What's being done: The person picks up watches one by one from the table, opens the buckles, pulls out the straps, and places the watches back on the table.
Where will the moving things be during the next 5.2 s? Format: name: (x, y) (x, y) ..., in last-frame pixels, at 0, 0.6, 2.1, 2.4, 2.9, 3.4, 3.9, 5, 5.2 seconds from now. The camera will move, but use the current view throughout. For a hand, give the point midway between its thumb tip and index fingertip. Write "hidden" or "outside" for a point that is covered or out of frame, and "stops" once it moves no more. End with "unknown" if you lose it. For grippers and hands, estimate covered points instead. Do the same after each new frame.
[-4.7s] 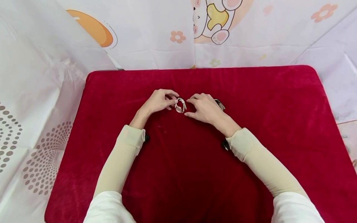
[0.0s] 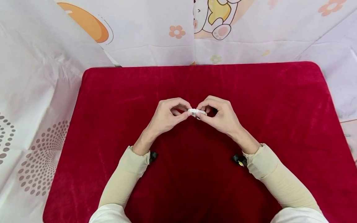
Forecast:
right hand: (196, 113) (199, 113) (202, 112) (202, 112) (203, 112) (203, 113) (203, 113) (201, 115) (200, 115)

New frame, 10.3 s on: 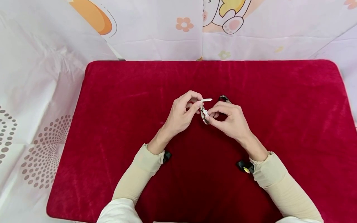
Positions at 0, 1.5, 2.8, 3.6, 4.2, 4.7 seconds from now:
right hand: (206, 117) (207, 115) (208, 112) stops

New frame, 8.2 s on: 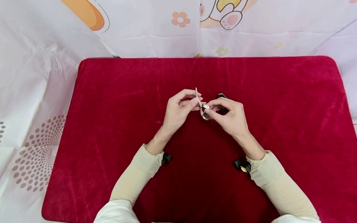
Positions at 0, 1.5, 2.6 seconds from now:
left hand: (198, 97) (203, 105) (205, 104)
right hand: (206, 109) (210, 104) (216, 99)

